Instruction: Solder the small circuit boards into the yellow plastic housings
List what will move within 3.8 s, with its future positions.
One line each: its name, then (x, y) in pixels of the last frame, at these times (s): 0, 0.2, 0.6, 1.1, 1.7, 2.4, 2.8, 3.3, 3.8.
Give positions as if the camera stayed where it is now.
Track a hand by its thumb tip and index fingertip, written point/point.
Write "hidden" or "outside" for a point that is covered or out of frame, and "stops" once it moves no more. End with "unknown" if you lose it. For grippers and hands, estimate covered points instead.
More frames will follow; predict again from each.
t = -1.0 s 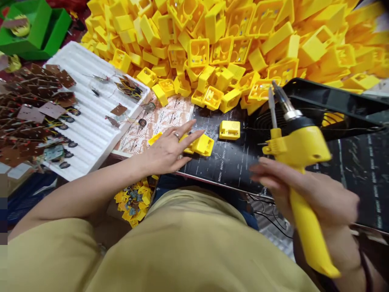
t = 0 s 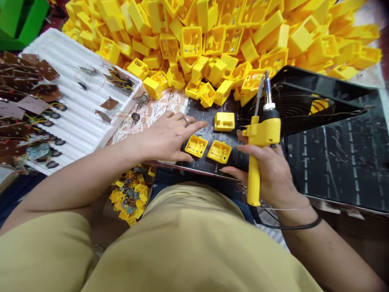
yellow soldering gun: (261, 136) (240, 140) (242, 137) (216, 130) (245, 131) (199, 119) (197, 125) hidden hidden
yellow plastic housing: (154, 131) (154, 131) (154, 131) (168, 150) (181, 145) (181, 145) (183, 147) (187, 149) (187, 149)
yellow plastic housing: (196, 146) (197, 148) (201, 151) (197, 149) (204, 151) (195, 148) (200, 149) (206, 149) (206, 149)
yellow plastic housing: (219, 152) (218, 152) (224, 153) (211, 152) (222, 153) stops
small wired circuit board: hidden hidden hidden hidden hidden (148, 77) (177, 97) (181, 95) (181, 95)
left hand: (192, 159)/(206, 126) (196, 163)/(203, 129) (196, 160)/(208, 132) (164, 150)/(185, 147) (166, 115)/(154, 94) outside (122, 5)/(121, 22) (174, 143)/(176, 145) (175, 143)/(176, 144)
right hand: (220, 166)/(231, 149) (222, 163)/(223, 151) (221, 164)/(223, 148) (203, 163)/(200, 145) (216, 159)/(219, 143) (182, 154)/(180, 136) (182, 154)/(180, 138) unknown

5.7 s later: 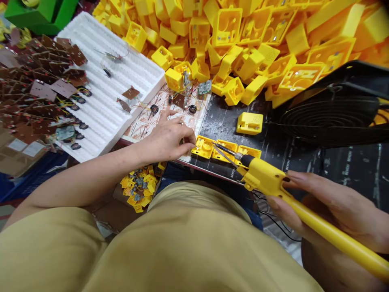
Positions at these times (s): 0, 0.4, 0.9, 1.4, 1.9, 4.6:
yellow soldering gun: (267, 178) (246, 178) (262, 179) (294, 167) hidden (264, 178)
left hand: (191, 144)/(190, 148) (191, 144)/(189, 148) (191, 144)/(189, 147) (195, 116)/(196, 117) (194, 88)/(191, 88) (209, 140)/(206, 141)
right hand: (267, 189)/(293, 167) (252, 193)/(260, 193) (256, 194)/(264, 196) (290, 183)/(318, 159) unknown

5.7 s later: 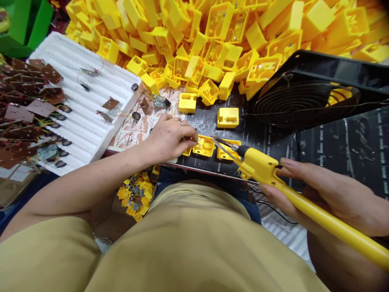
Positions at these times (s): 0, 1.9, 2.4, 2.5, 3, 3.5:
yellow soldering gun: (261, 168) (264, 135) (241, 128) (241, 129) (256, 134) (257, 138)
yellow plastic housing: (229, 150) (229, 152) (200, 147) stops
small wired circuit board: (160, 101) hidden (160, 112) stops
small wired circuit board: (146, 106) (146, 106) (129, 100) (140, 120) (141, 146) (146, 146)
right hand: (267, 185)/(271, 161) (229, 162)/(232, 149) (209, 160)/(214, 140) (207, 161)/(211, 142) (223, 162)/(229, 149) (228, 161)/(229, 147)

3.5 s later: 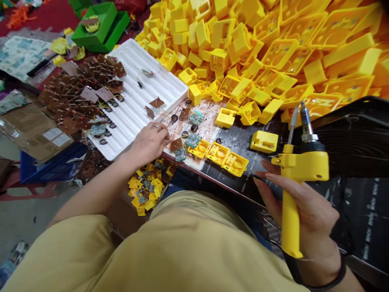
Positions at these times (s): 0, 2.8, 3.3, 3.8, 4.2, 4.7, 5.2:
yellow soldering gun: (301, 169) hidden hidden (289, 193) (277, 191) (283, 195) (342, 179)
small wired circuit board: (176, 145) hidden hidden hidden hidden hidden (208, 150)
left hand: (166, 138)/(167, 138) (222, 152)/(215, 154) (222, 151)/(216, 154) (222, 147)/(221, 149) (226, 146)/(220, 148) (223, 146)/(219, 148) (228, 127)/(225, 126)

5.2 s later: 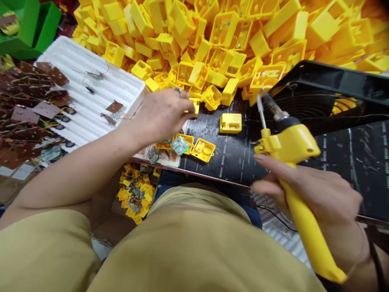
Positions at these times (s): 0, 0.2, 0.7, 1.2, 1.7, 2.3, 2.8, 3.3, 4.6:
yellow soldering gun: (291, 150) (239, 113) (251, 95) (233, 105) (235, 104) (215, 69) (204, 68) (207, 76) (230, 107)
yellow plastic housing: (230, 123) (227, 123) (227, 125) (223, 127) (222, 130) hidden hidden hidden hidden
yellow plastic housing: (193, 108) (193, 108) (198, 116) (200, 124) (193, 127) (193, 127) (193, 127) (193, 127) (197, 125)
small wired circuit board: (165, 118) (165, 118) (165, 118) (165, 118) (165, 118) (164, 97) (169, 101) (177, 112) (168, 125)
left hand: (193, 119)/(192, 118) (188, 114)/(191, 102) (200, 102)/(194, 105) (198, 126)/(200, 112) (145, 117)/(155, 106) (163, 71)/(159, 72) (175, 106)/(170, 88) (162, 101)/(171, 87) (179, 110)/(181, 118)
right hand: (254, 176)/(253, 157) (236, 137)/(226, 134) (222, 130)/(225, 115) (220, 134)/(215, 124) (217, 133)/(222, 121) (179, 129)/(189, 99) (185, 106)/(185, 88) (189, 119)/(188, 99) (202, 142)/(192, 124)

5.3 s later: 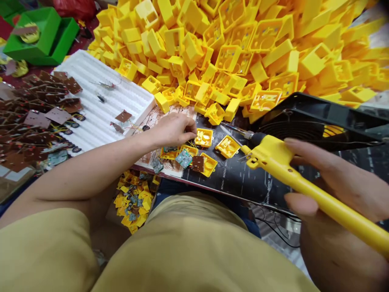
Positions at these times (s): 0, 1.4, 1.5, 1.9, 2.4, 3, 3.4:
yellow soldering gun: (274, 159) (255, 146) (254, 146) (233, 151) (245, 145) (218, 121) (220, 107)
left hand: (190, 136)/(192, 136) (192, 132)/(194, 133) (191, 132)/(194, 133) (192, 132)/(194, 133) (191, 132)/(194, 133) (196, 129)/(197, 129) (198, 132)/(201, 133)

